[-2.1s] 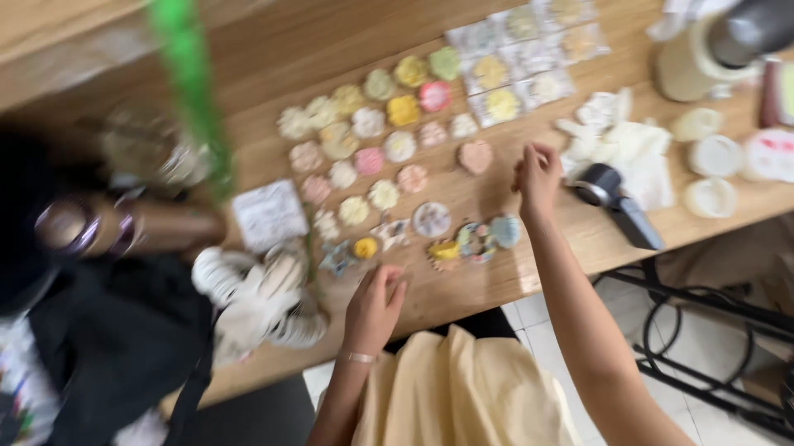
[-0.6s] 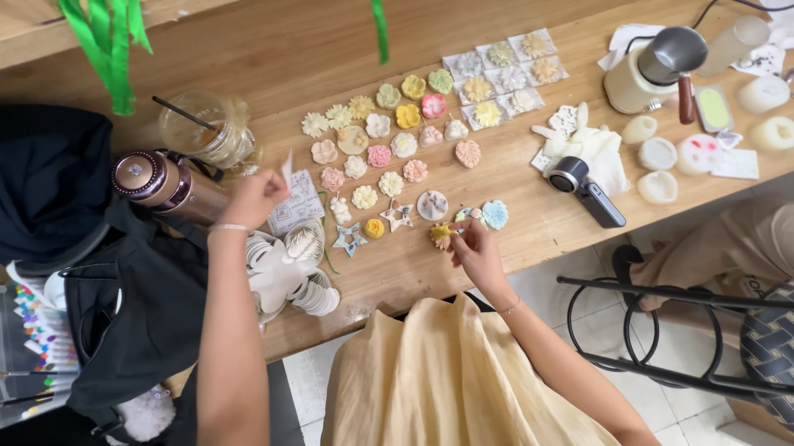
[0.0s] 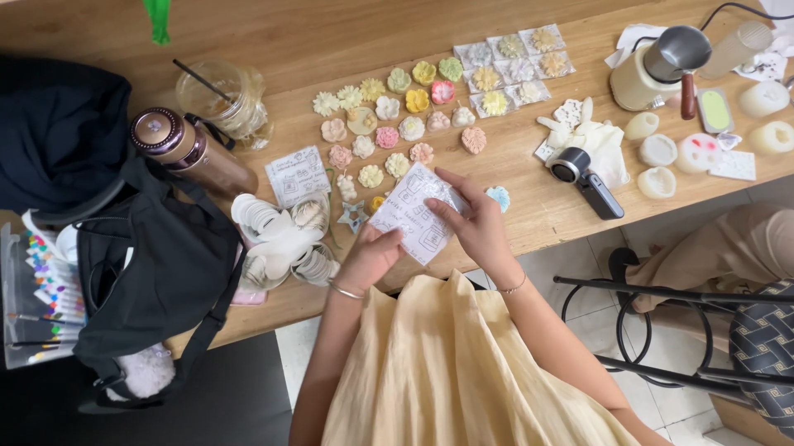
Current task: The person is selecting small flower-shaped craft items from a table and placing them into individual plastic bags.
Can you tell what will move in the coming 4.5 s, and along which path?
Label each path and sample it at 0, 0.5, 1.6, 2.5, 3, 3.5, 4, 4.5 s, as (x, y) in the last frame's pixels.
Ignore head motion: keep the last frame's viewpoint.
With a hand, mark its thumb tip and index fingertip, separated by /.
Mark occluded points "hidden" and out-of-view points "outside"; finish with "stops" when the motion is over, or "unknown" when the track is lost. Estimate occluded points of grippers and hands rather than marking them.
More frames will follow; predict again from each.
small printed plastic bag: (419, 213) (419, 224) (417, 246) (413, 251) (411, 254) (385, 220) (372, 231) (375, 235)
peach-pink layered craft flower: (422, 154) (422, 154) (422, 154) (422, 154) (422, 154) (422, 154) (419, 150) (430, 127)
left hand: (401, 227)/(408, 199) (413, 219)/(422, 213) (413, 206)/(410, 207) (431, 242)/(428, 236) (425, 306)/(426, 211) (402, 257)/(387, 208) (389, 265)/(368, 222) (390, 266)/(371, 223)
right hand: (429, 205)/(435, 172) (448, 198)/(448, 199) (413, 249)/(420, 217) (418, 279)/(422, 268) (423, 296)/(411, 286) (454, 185)/(438, 170) (416, 163)/(422, 129) (421, 137)/(434, 118)

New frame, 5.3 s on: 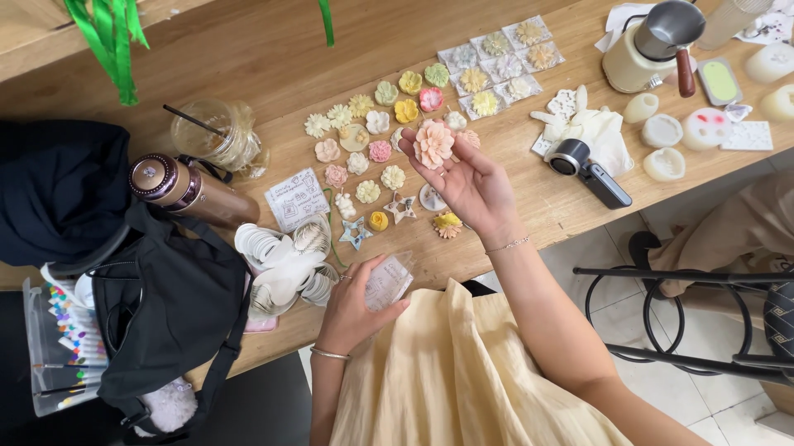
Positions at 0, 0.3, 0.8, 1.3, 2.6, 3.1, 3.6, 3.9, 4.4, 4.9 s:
peach-pink layered craft flower: (433, 144) (436, 143) (433, 142) (446, 155) (446, 167) (461, 176) (448, 178) (433, 169) (441, 167) (448, 176)
right hand: (461, 137)/(427, 124) (462, 140)/(425, 122) (463, 146)/(432, 116) (479, 152)/(430, 140) (476, 168)/(433, 146) (492, 160)/(438, 164) (478, 156)/(439, 163) (471, 152)/(432, 135) (467, 160)/(434, 143) (449, 174)/(427, 161)

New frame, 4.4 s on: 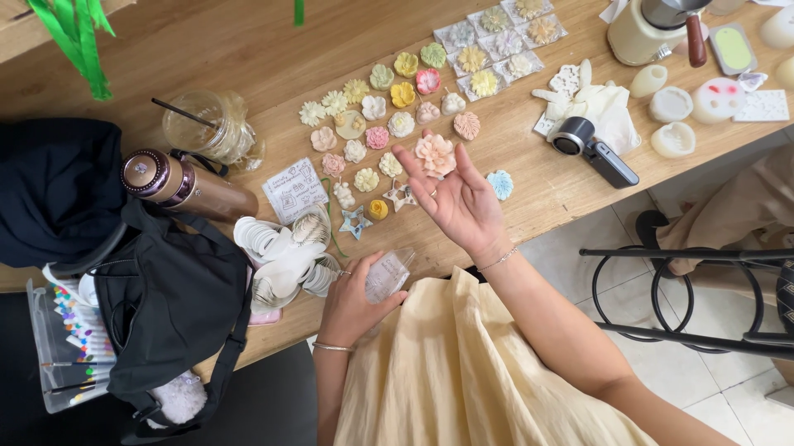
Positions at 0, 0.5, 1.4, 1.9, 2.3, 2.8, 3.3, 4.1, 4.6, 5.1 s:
small printed plastic bag: (386, 276) (385, 275) (386, 274) (386, 274) (386, 274) (385, 275) (377, 264) (388, 253) (391, 237) (394, 231)
peach-pink layered craft flower: (435, 155) (443, 164) (453, 171) (444, 184) (424, 182) (428, 176) (413, 187) (396, 226) (392, 234) (391, 226)
left hand: (404, 295)/(378, 252) (403, 293)/(378, 252) (403, 294)/(377, 253) (402, 294)/(377, 254) (403, 294)/(378, 254) (402, 293)/(377, 251) (397, 282)/(355, 227) (410, 283)/(353, 206) (418, 271)/(337, 200) (376, 234)/(377, 215)
right hand: (462, 147)/(427, 130) (444, 161)/(421, 148) (458, 154)/(434, 145) (465, 158)/(436, 184) (449, 156)/(415, 180) (419, 200)/(417, 180) (408, 209)/(412, 205) (406, 240)/(391, 232) (407, 241)/(397, 239) (405, 219)/(400, 213)

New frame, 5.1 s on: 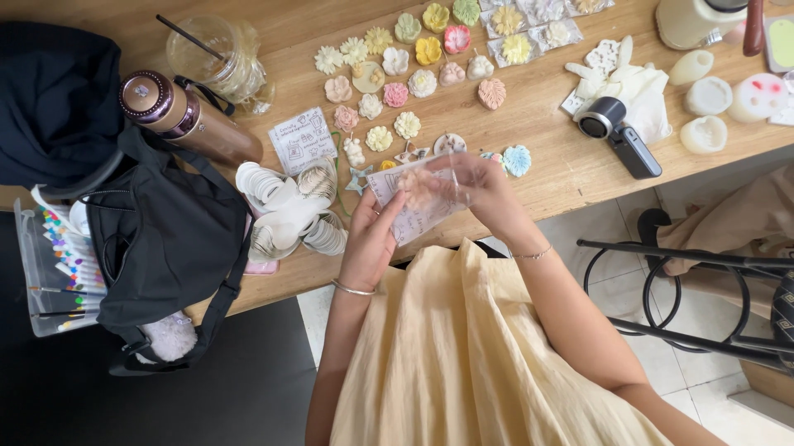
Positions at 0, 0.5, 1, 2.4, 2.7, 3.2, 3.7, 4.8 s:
small printed plastic bag: (417, 196) (413, 184) (434, 212) (431, 201) (419, 186) (419, 187) (426, 183) (450, 187)
peach-pink layered craft flower: (414, 190) (407, 198) (437, 232) (436, 215) (428, 205) (429, 208) (435, 204) hidden
left hand: (398, 196)/(400, 176) (395, 187)/(393, 176) (399, 210)/(407, 185) (433, 220)/(423, 175) (426, 201)/(420, 168) (426, 207)/(417, 171) (437, 202)/(426, 170) (452, 211)/(442, 176)
right hand: (432, 183)/(425, 177) (491, 145)/(429, 180) (467, 164)/(468, 156) (450, 173)/(448, 170) (449, 178)/(445, 165) (450, 184)/(444, 186) (458, 175)/(451, 177) (461, 175)/(469, 148)

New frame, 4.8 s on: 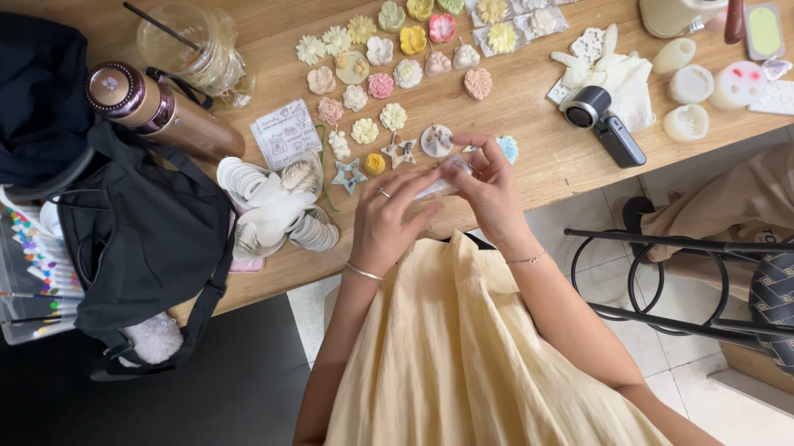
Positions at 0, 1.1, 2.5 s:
left hand: (441, 207)/(431, 172) (445, 214)/(439, 189) (424, 200)/(418, 182)
right hand: (450, 171)/(457, 143) (458, 170)/(456, 165) (461, 169)/(459, 142)

